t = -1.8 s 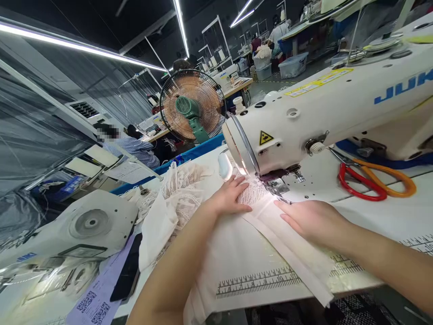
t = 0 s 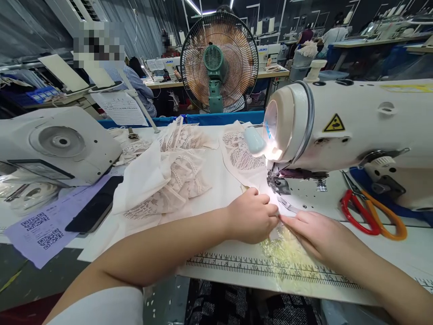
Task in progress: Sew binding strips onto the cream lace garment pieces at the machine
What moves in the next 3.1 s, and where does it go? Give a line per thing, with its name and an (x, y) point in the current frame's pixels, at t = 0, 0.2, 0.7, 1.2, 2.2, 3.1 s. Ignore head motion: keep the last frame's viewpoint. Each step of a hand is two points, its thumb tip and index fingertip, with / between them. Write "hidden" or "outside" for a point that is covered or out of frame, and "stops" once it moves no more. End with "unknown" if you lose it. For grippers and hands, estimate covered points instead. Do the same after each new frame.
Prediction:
cream lace bra piece: (245, 161) (245, 161) (241, 154) (240, 150) (248, 139) (247, 150)
cream lace bra piece: (162, 185) (162, 185) (162, 185) (162, 185) (162, 185) (147, 205)
left hand: (272, 229)/(269, 223) (274, 236)/(269, 220) (267, 211)/(266, 207) (259, 198)/(262, 194) (251, 154)/(245, 146) (122, 182)/(111, 189)
right hand: (295, 229)/(279, 221) (292, 226)/(277, 214) (284, 217)/(275, 202) (280, 215)/(274, 201) (281, 218)/(275, 205) (277, 223)/(269, 210)

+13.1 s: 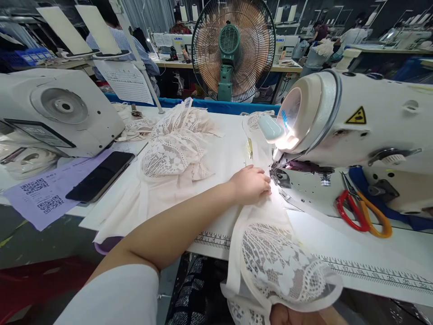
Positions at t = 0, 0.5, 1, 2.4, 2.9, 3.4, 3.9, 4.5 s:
cream lace bra piece: (274, 257) (267, 246) (253, 232) (234, 220) (241, 218) (239, 211) (235, 199) (231, 191)
left hand: (269, 193)/(266, 196) (286, 203)/(271, 209) (286, 198)/(272, 204) (265, 203)/(268, 185) (266, 224)/(277, 218) (268, 217)/(273, 210) (263, 192)/(268, 193) (260, 175)/(264, 176)

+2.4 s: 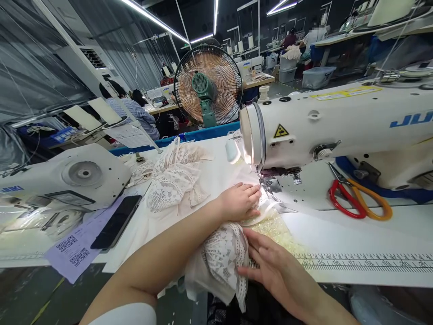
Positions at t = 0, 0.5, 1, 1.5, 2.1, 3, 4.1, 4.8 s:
cream lace bra piece: (230, 237) (240, 233) (237, 226) (231, 216) (229, 208) (246, 208) (242, 203) (236, 200)
left hand: (260, 213)/(261, 194) (261, 233)/(272, 225) (263, 227)/(269, 218) (255, 203)/(262, 202) (251, 187)/(256, 186) (257, 185)/(247, 189) (242, 194)/(255, 191) (238, 195)/(247, 197)
right hand: (260, 247)/(244, 231) (284, 214)/(274, 217) (289, 223)/(270, 219) (290, 223)/(270, 217) (288, 223)/(271, 217) (273, 234)/(269, 200) outside/(425, 62) (369, 177)/(350, 178)

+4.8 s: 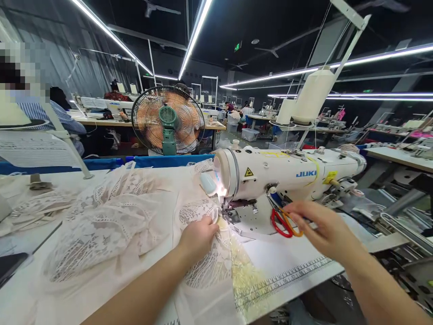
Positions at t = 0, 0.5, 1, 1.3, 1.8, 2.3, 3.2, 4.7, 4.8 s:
cream lace bra piece: (203, 239) (203, 236) (203, 237) (206, 248) (205, 252) (214, 248) (216, 245) (216, 237) (216, 237)
left hand: (206, 233)/(214, 235) (206, 233)/(213, 235) (205, 237)/(213, 237) (209, 239)/(215, 237) (214, 233)/(221, 228) (226, 241)/(224, 243) (225, 237)/(227, 233) (220, 230)/(221, 230) (220, 229)/(219, 231)

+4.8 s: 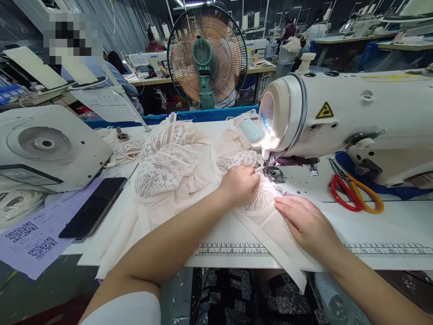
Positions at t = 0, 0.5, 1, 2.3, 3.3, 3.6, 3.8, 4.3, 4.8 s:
cream lace bra piece: (252, 190) (247, 186) (254, 184) (249, 176) (250, 170) (250, 168) (249, 167) (247, 163) (250, 162)
left hand: (256, 183)/(254, 185) (222, 168)/(218, 164) (238, 157)/(234, 137) (261, 210)/(260, 200) (262, 204)/(261, 186) (264, 202)/(260, 183) (264, 200)/(260, 181) (262, 196)/(258, 177) (275, 217)/(273, 210)
right hand: (286, 213)/(272, 206) (286, 215)/(272, 209) (280, 214)/(275, 214) (271, 205)/(267, 195) (290, 212)/(279, 203) (289, 211)/(277, 203) (288, 211)/(276, 204) (289, 212)/(277, 205) (298, 222)/(288, 217)

